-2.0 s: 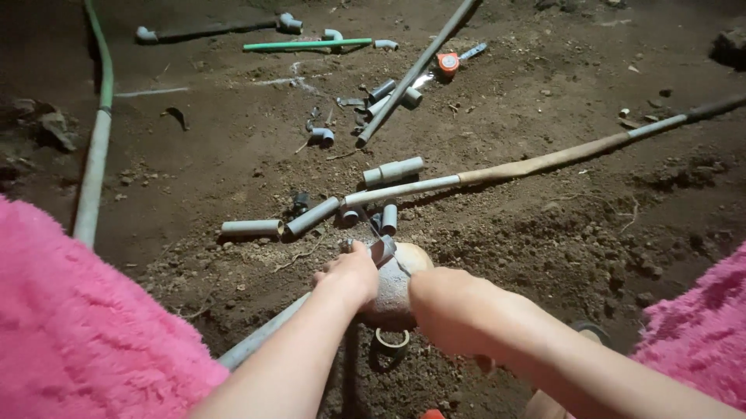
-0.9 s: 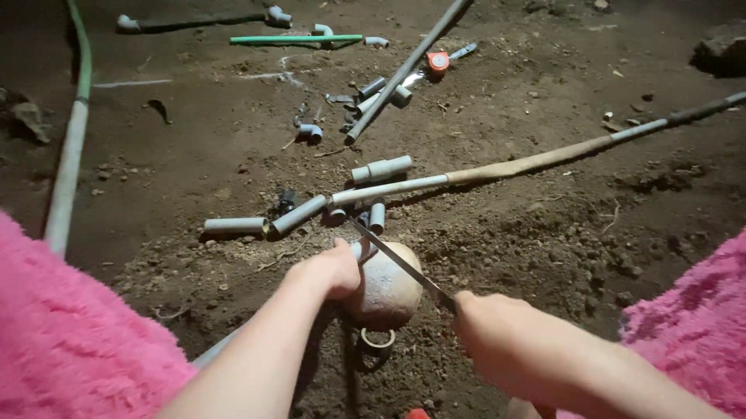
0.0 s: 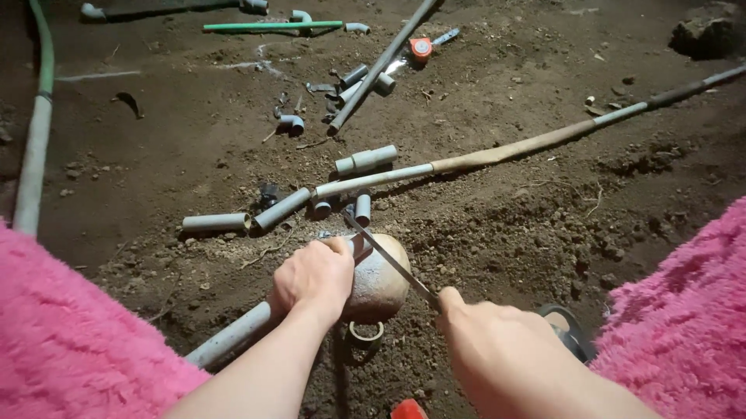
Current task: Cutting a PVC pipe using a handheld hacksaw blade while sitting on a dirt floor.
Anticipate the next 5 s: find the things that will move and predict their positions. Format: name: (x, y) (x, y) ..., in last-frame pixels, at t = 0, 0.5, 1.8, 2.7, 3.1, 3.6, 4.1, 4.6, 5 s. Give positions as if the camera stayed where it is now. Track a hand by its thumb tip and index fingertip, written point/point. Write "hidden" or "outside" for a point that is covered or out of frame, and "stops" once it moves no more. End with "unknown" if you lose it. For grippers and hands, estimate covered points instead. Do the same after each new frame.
hacksaw blade with taped handle: (394, 264) (369, 240) (388, 242) (375, 246) (380, 253) (363, 237) (364, 234) (374, 247) (373, 247)
right hand: (459, 335)/(463, 329) (414, 303)/(423, 318) (420, 295)/(421, 303) (423, 295)/(422, 310) (435, 312)/(445, 329) (393, 294)/(403, 298) (400, 286)/(386, 283) (419, 299)/(420, 317) (403, 291)/(411, 305)

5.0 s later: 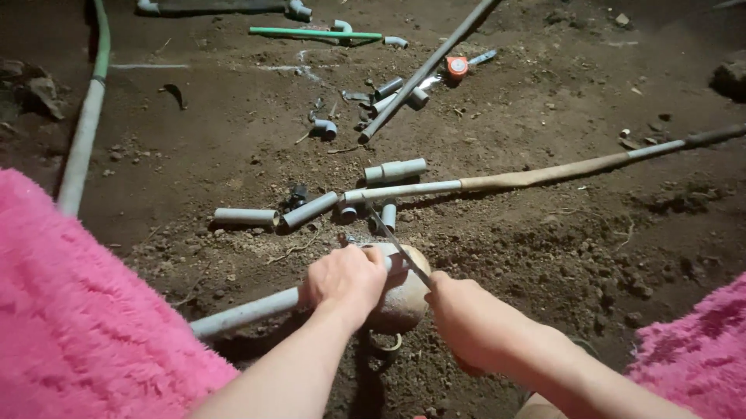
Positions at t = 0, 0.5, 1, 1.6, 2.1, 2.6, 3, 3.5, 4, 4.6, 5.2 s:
hacksaw blade with taped handle: (403, 253) (407, 257) (397, 240) (394, 241) (413, 258) (418, 265) (389, 238) (407, 255) (425, 274) (417, 267) (402, 253)
right hand: (432, 300)/(437, 315) (456, 333)/(446, 346) (426, 306)/(418, 287) (433, 295)/(435, 314) (463, 318)/(476, 350) (468, 319)/(480, 361) (416, 283)/(432, 307) (446, 308)/(450, 332) (459, 324)/(471, 353) (464, 323)/(474, 363) (435, 302)/(428, 332)

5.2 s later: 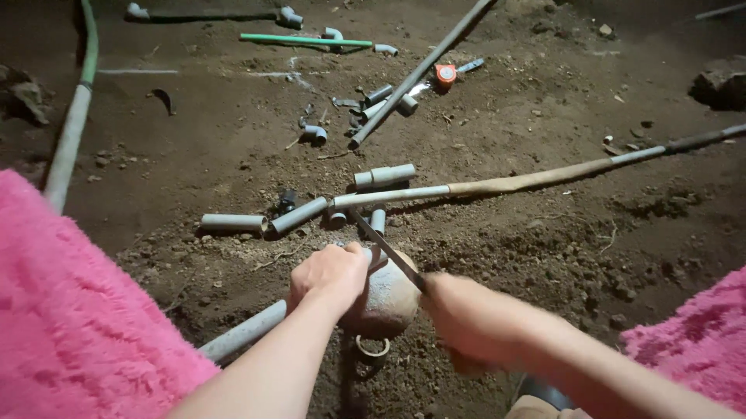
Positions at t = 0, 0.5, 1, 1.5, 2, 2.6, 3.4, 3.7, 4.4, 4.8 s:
hacksaw blade with taped handle: (394, 256) (384, 243) (402, 266) (417, 276) (402, 266) (395, 259) (394, 256) (397, 261) (415, 274) (448, 222)
right hand: (426, 304)/(419, 334) (408, 284)/(417, 312) (445, 329)/(443, 355) (463, 343)/(481, 379) (439, 329)/(444, 363) (424, 313)/(425, 340) (428, 308)/(428, 341) (424, 312)/(422, 345) (459, 342)/(468, 372) (477, 267)/(477, 303)

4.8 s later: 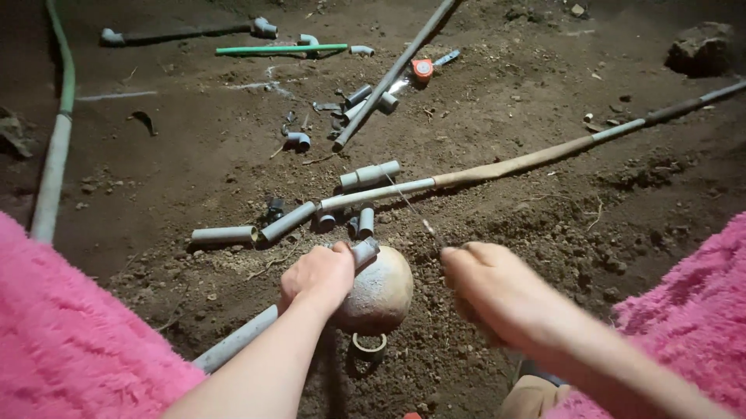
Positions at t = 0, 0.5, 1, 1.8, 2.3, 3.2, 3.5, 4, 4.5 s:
long grey PVC pipe: (272, 318) (268, 318) (267, 320) (306, 374) stops
hacksaw blade with taped handle: (417, 214) (415, 242) (436, 170) (381, 196) (392, 202) (382, 196) (388, 196) (380, 205) (389, 209)
left hand: (333, 245)/(332, 277) (334, 246)/(332, 278) (338, 243)/(328, 274) (379, 183)/(377, 188) (347, 169)/(352, 192) (374, 179)/(369, 193) (370, 164)/(375, 182) (367, 193)/(375, 192) (395, 200)/(377, 232)
right hand: (449, 256)/(451, 291) (436, 315)/(429, 327) (437, 247)/(421, 258) (405, 266)/(389, 275) (410, 266)/(394, 273) (417, 258)/(407, 294) (419, 250)/(424, 292) (407, 268)/(397, 284) (410, 264)/(406, 283)

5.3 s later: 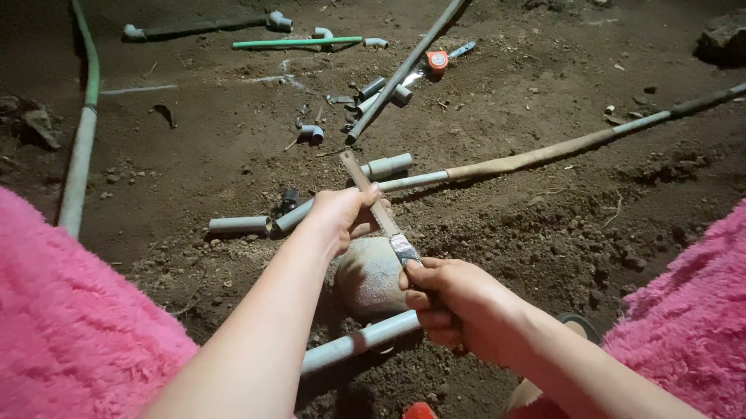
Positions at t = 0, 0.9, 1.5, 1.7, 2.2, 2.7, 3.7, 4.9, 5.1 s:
long grey PVC pipe: (317, 357) (318, 353) (298, 284) (279, 287) (276, 301) (277, 306) (287, 298) (279, 299) (276, 304)
hacksaw blade with taped handle: (378, 209) (429, 206) (419, 217) (401, 234) (407, 252) (415, 259) (415, 257) (402, 122) (410, 223)
left hand: (376, 190)/(378, 197) (393, 263)/(338, 289) (355, 257)/(340, 258) (332, 241)/(336, 268) (350, 231)/(344, 268) (340, 240)/(331, 277) (356, 244)/(347, 278) (359, 267)/(345, 271) (346, 280)/(340, 270)
right hand: (411, 270)/(408, 283) (436, 250)/(428, 266) (433, 267)/(427, 291) (442, 299)/(438, 302) (444, 311)/(441, 297) (451, 316)/(444, 302) (466, 319)/(469, 338) (448, 240)/(440, 244) (444, 284)/(441, 292)

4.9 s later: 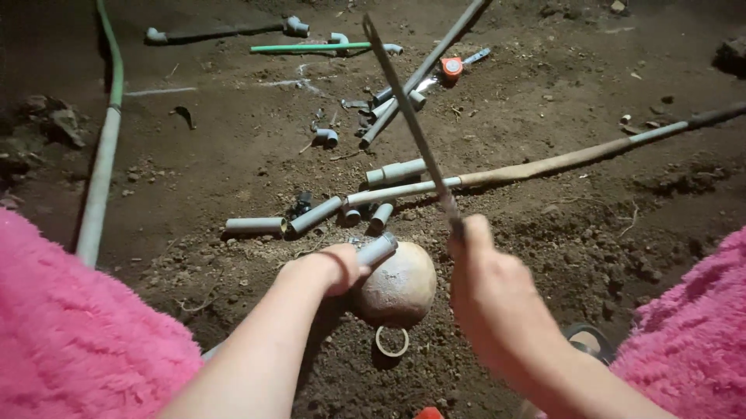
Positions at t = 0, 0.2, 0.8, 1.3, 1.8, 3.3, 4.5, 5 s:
long grey PVC pipe: (286, 305) (283, 309) (281, 316) (279, 319) (283, 318) (281, 310) (281, 307) (280, 315)
hacksaw blade with taped handle: (414, 128) (419, 231) (404, 238) (387, 250) (426, 206) (406, 264) (419, 275) (416, 272)
left hand: (365, 272)/(351, 276) (352, 285)/(346, 275) (352, 270)/(339, 267) (357, 287)/(335, 266) (367, 301)/(337, 269) (361, 286)/(340, 244) (364, 267)/(367, 290) (344, 245)/(342, 283)
right hand: (458, 249)/(450, 253) (453, 293)/(450, 301) (435, 294)/(436, 305) (431, 310)/(430, 325) (452, 239)/(435, 289) (481, 341)/(440, 282) (501, 381)/(494, 350) (496, 375)/(494, 351)

